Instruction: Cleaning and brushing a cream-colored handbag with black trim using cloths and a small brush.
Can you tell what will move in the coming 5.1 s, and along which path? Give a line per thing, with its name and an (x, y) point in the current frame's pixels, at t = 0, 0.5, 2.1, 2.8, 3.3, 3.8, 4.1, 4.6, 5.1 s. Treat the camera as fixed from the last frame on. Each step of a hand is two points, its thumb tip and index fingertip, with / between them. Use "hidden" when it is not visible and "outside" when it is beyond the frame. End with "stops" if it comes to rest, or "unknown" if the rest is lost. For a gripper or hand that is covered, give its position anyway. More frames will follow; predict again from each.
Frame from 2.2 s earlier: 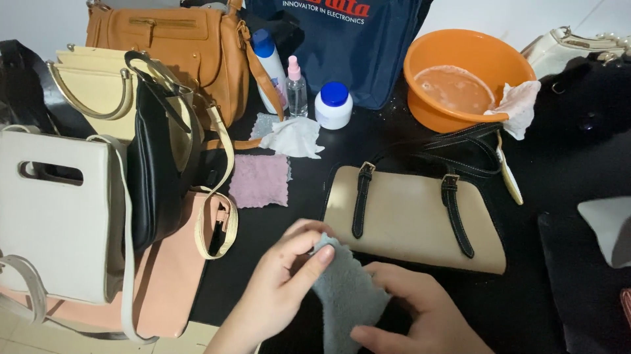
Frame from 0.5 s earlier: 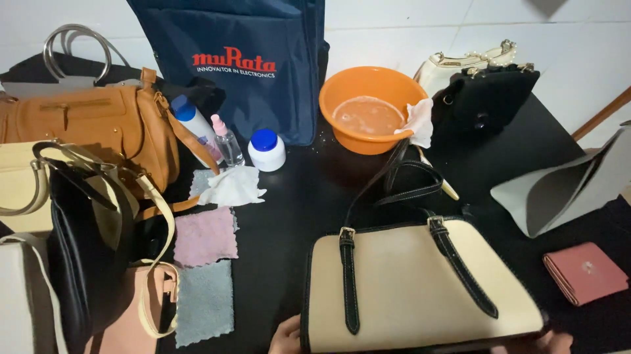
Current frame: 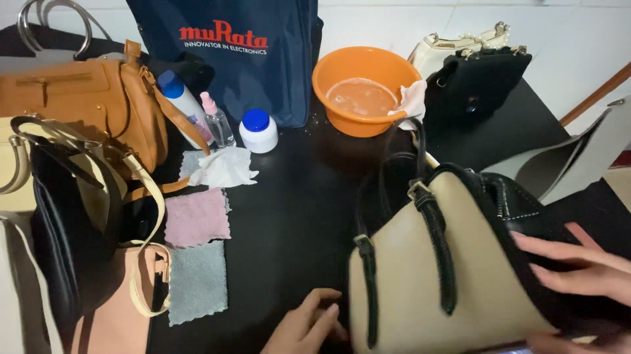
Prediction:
cream handbag with black trim: (439, 265) (396, 286) hidden (351, 232) (348, 226) (344, 229) (344, 229) (347, 226) (341, 226)
cream and white toothbrush: (430, 159) (430, 159) (397, 89) (396, 82) (373, 142) (326, 215) (321, 233) (314, 234) (308, 247)
left hand: (335, 306)/(341, 300) (289, 282)/(290, 265) unknown
right hand: (545, 320)/(536, 257) (340, 326)/(308, 278) (411, 94)/(408, 86) (407, 93)/(401, 76) (393, 159)/(384, 136) (355, 238)/(338, 220) (351, 259)/(330, 231) (329, 270)/(318, 238) (299, 282)/(306, 249)

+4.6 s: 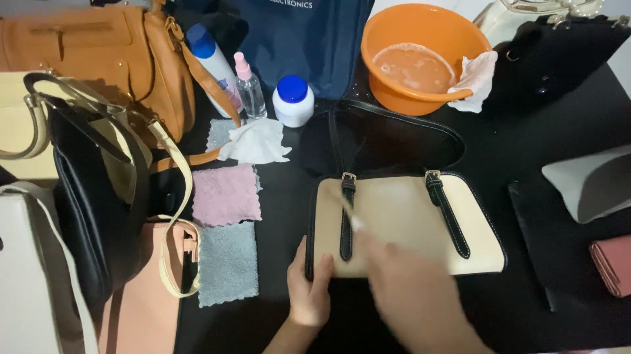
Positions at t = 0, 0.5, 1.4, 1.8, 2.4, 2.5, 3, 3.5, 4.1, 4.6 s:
cream handbag with black trim: (404, 224) (403, 226) (405, 233) (407, 240) (409, 243) (409, 235) (403, 223) stops
cream and white toothbrush: (356, 224) (346, 236) (353, 250) (386, 245) (388, 261) (384, 243) (358, 255) (371, 252) (368, 242) (369, 225)
left hand: (326, 255)/(329, 236) (318, 255)/(332, 236) (317, 266)/(317, 235) (339, 286)/(324, 241) (320, 207)/(321, 199) (325, 202)/(327, 207) (307, 193)/(314, 211) stops
right hand: (372, 265)/(359, 229) (335, 273)/(343, 238) (374, 287)/(361, 252) (407, 279)/(393, 252) (409, 289)/(403, 270) (398, 282)/(393, 257) (381, 290)/(369, 260) (388, 297)/(376, 267) (401, 276)/(385, 251) (418, 248)/(385, 237)

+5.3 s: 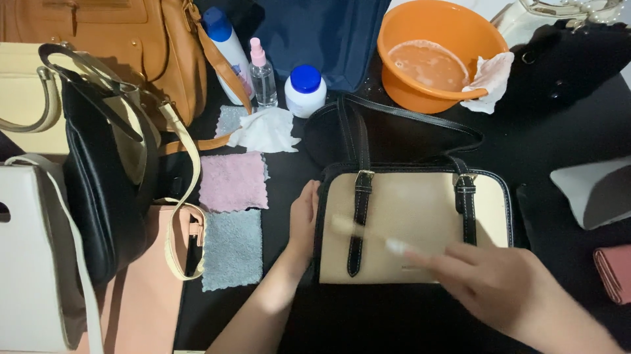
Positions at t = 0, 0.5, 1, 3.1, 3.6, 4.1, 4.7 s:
cream and white toothbrush: (392, 245) (398, 241) (358, 275) (346, 269) (342, 279) (345, 293) (356, 292)
right hand: (447, 263)/(412, 236) (437, 284)/(405, 259) (365, 324)/(367, 284) (414, 289)/(357, 318) (363, 327)/(359, 272) (369, 332)/(360, 290) (354, 301)/(350, 349)

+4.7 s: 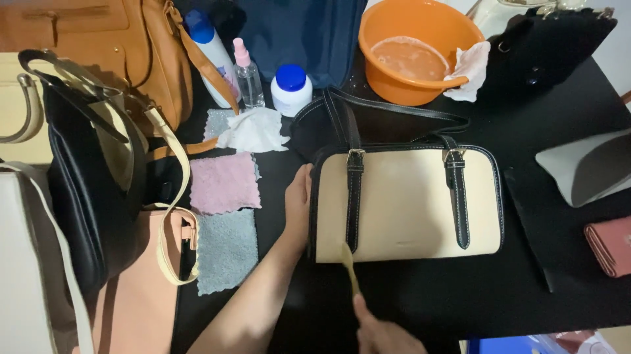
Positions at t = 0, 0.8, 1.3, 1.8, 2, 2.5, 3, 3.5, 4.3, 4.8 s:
cream and white toothbrush: (354, 283) (348, 212) (366, 247) (365, 240) (359, 262) (389, 283) (491, 102) (432, 56) (468, 60) (420, 210)
right hand: (352, 293)/(351, 341) (350, 267)/(349, 217) (361, 292)/(363, 238) (363, 282)/(355, 247) (343, 249)/(348, 248) (379, 296)/(384, 317) (491, 143)/(492, 115) (410, 63)/(432, 59) (483, 67)/(475, 54) (435, 250)/(438, 201)

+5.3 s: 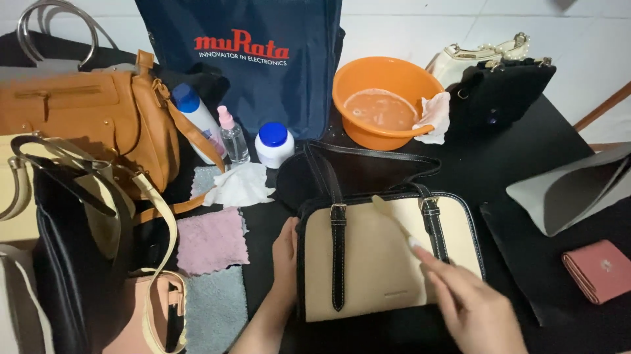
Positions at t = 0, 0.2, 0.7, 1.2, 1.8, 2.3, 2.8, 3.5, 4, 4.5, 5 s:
cream and white toothbrush: (412, 242) (396, 258) (418, 248) (424, 274) (428, 245) (417, 270) (388, 294) (409, 281) (427, 269) (399, 295) (417, 286)
right hand: (427, 289)/(410, 262) (416, 298)/(399, 269) (431, 291)/(422, 259) (440, 304)/(428, 274) (435, 290)/(424, 260) (442, 305)/(428, 276) (403, 310)/(406, 318) unknown

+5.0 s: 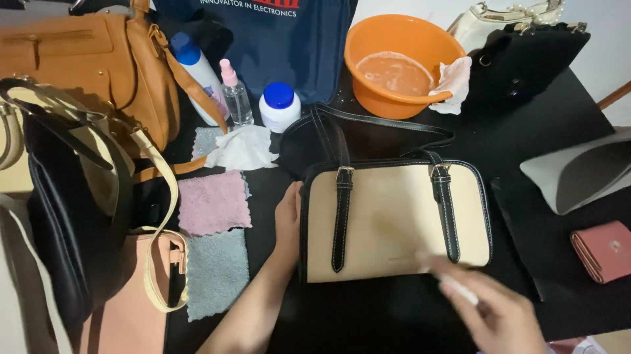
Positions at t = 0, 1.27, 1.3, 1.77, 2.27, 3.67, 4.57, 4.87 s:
cream and white toothbrush: (424, 259) (424, 276) (437, 263) (418, 281) (420, 271) (429, 254) (429, 271) (418, 243)
right hand: (434, 301)/(419, 273) (440, 314)/(432, 322) (446, 306)/(438, 300) (440, 307)/(447, 336) (418, 306)/(440, 317) (452, 291)/(441, 259) (456, 296)/(448, 265) (445, 278)/(436, 244)

